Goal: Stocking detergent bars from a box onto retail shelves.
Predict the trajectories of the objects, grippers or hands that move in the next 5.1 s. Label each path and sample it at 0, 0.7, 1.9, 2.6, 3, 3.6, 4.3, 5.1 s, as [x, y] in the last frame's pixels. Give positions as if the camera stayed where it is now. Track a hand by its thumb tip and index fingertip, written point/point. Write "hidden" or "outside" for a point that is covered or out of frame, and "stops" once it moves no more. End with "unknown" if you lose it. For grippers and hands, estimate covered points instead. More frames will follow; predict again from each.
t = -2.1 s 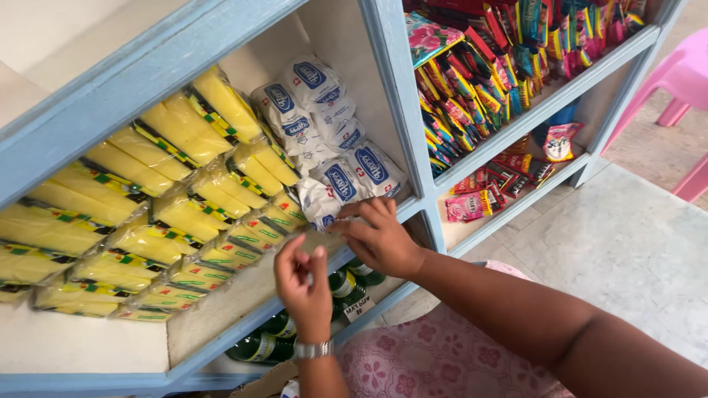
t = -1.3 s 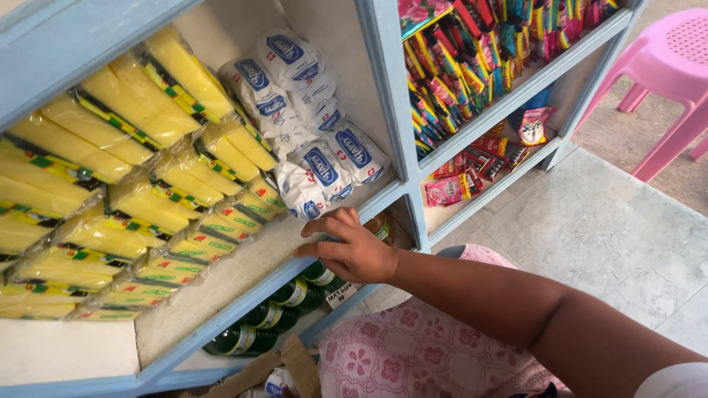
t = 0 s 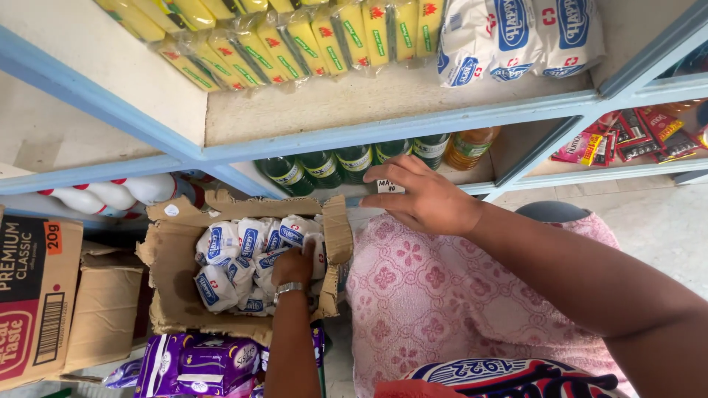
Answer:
white and blue Happy packet: [313, 254] [298, 228] [384, 181] [607, 16] outside outside outside outside
left hand: [312, 242]/[303, 258] [275, 225]/[288, 217] [355, 196]/[345, 163] [554, 63]/[525, 28] [600, 17]/outside [606, 43]/outside [607, 43]/outside [519, 145]/[525, 131]
right hand: [389, 212]/[364, 204] [392, 209]/[370, 201] [430, 209]/[421, 168] [578, 106]/[595, 84] [645, 77]/[673, 10] [591, 51]/outside [574, 17]/outside [466, 185]/[463, 162]

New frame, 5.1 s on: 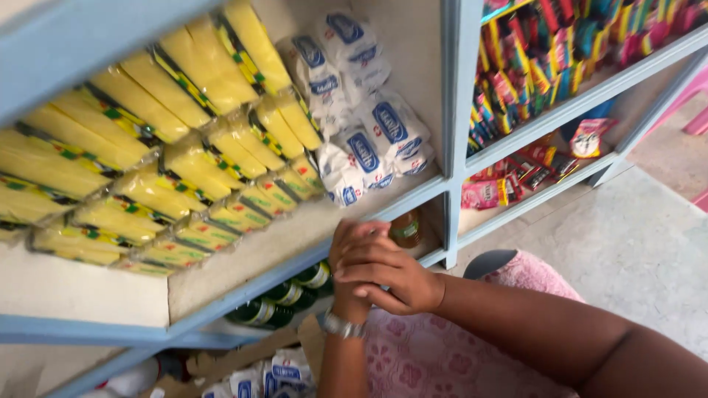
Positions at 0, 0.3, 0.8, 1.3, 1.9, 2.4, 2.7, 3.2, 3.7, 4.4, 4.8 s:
white and blue Happy packet: hidden hidden hidden [293, 361] [281, 368] [286, 325] [292, 311] [298, 265] [344, 165] [346, 144] [345, 133]
left hand: [392, 240]/[388, 232] [300, 347]/[296, 334] [307, 395]/[274, 379] [307, 371]/[285, 357] [293, 376]/[271, 371] [294, 337]/[286, 318] [303, 325]/[288, 302] [309, 301]/[281, 283] [350, 213]/[322, 188] [345, 183]/[335, 143] [349, 171]/[342, 130]
right hand: [356, 290]/[344, 277] [330, 325]/[317, 315] [328, 342]/[317, 335] [331, 339]/[319, 333] [328, 335]/[317, 329] [321, 346]/[290, 315] [323, 329]/[290, 293] [324, 293]/[319, 267] [372, 202]/[368, 183] [369, 196]/[360, 158] [370, 201]/[358, 159]

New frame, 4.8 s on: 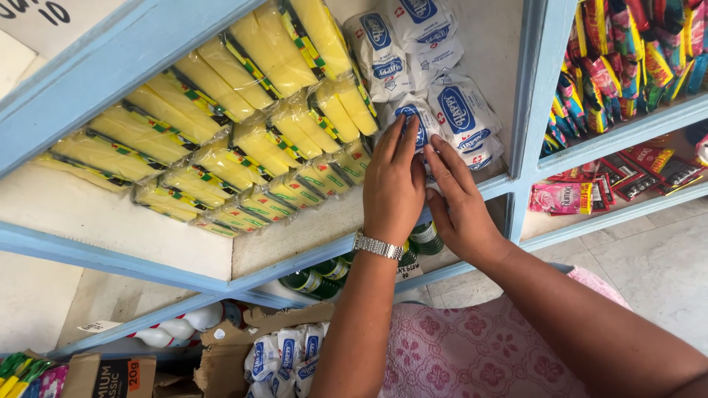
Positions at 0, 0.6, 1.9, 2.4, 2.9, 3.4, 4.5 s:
white and blue Happy packet: hidden hidden hidden hidden [328, 331] [314, 305] [416, 156]
left hand: [416, 161]/[413, 118] [424, 136]/[422, 98] [313, 342]/[304, 336] [338, 352]/[314, 337] [339, 342]/[312, 335] [303, 299]/[300, 294] [419, 196]/[396, 175]
right hand: [433, 194]/[426, 149] [437, 194]/[434, 146] [369, 329]/[337, 323] [373, 315]/[346, 310] [370, 313]/[345, 308] [361, 314]/[335, 287] [454, 197]/[448, 172]

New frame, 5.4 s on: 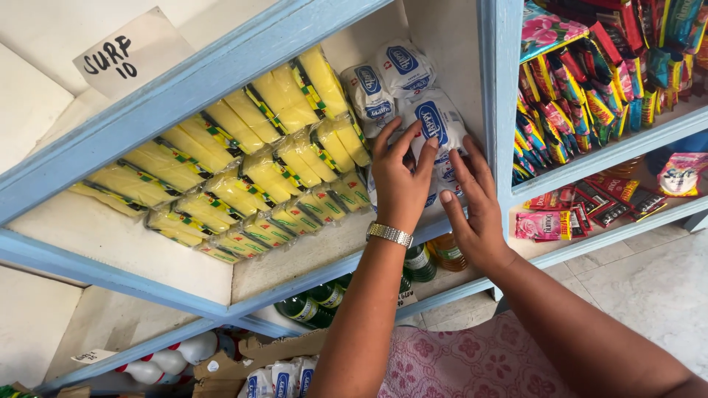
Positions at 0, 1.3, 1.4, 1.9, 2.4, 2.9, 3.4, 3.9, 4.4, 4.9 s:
white and blue Happy packet: hidden hidden hidden hidden hidden [330, 362] [307, 346] [314, 327] [337, 258] [383, 157]
left hand: [434, 141]/[421, 124] [404, 170]/[405, 143] [375, 211]/[377, 190] [286, 331]/[291, 328] [318, 364]/[295, 355] [342, 375]/[320, 363] [311, 338]/[293, 342] [307, 327]/[302, 313] [316, 273]/[296, 261] [384, 187]/[369, 160]
right hand: [444, 193]/[450, 154] [416, 228]/[418, 197] [397, 255]/[391, 231] [350, 325]/[325, 314] [348, 342]/[322, 332] [354, 356]/[330, 346] [350, 351]/[326, 339] [335, 338]/[314, 303] [361, 283]/[362, 258] [408, 200]/[408, 163]

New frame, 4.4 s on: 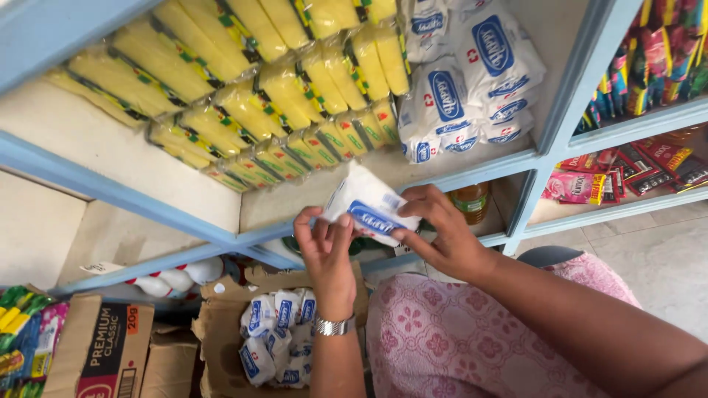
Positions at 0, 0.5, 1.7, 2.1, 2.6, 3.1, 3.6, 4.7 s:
white and blue Happy packet: [371, 207] [441, 94] [402, 74] stops
white and blue Happy packet: hidden hidden hidden hidden hidden hidden [298, 308] [257, 273]
left hand: [347, 221]/[325, 207] [441, 129]/[427, 96] [435, 161]/[421, 135] [326, 237]/[323, 224] [280, 293]/[272, 289] [323, 363]/[318, 345] [301, 311]/[290, 300] [259, 295]/[245, 287]
right hand: [397, 235]/[403, 209] [463, 148]/[471, 103] [423, 94]/[411, 51] [334, 233]/[310, 214] [302, 317]/[296, 311] [322, 315]/[316, 310] [321, 311]/[302, 291] [271, 281]/[274, 267]

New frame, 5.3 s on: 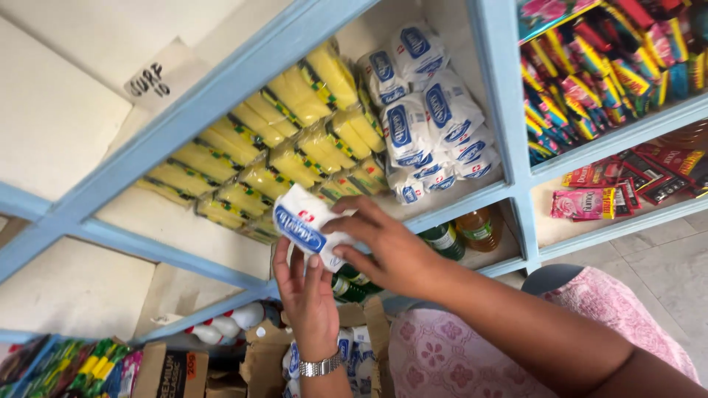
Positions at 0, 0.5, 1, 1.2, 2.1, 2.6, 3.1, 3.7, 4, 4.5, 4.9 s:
white and blue Happy packet: [309, 227] [416, 105] [417, 62] [415, 44] [408, 52] [402, 48] hidden hidden hidden hidden hidden
white and blue Happy packet: hidden hidden hidden hidden hidden hidden hidden hidden hidden [368, 350] [341, 343]
left hand: [315, 258]/[288, 236] [410, 143]/[386, 111] [415, 101]/[397, 73] [414, 84]/[400, 56] [428, 56]/[401, 40] [432, 65]/[406, 39] [403, 239]/[407, 204] [350, 342]/[349, 332] [372, 353]/[366, 346] [383, 362]/[370, 361] [342, 351]/[333, 344]
right hand: [338, 256]/[327, 231] [439, 168]/[435, 120] [439, 132]/[428, 87] [438, 110]/[428, 64] [400, 43]/[399, 24] [408, 40]/[395, 16] [387, 137]/[352, 115] [373, 338]/[353, 337] [364, 356]/[355, 354] [371, 366]/[379, 359] [366, 358]/[341, 328]

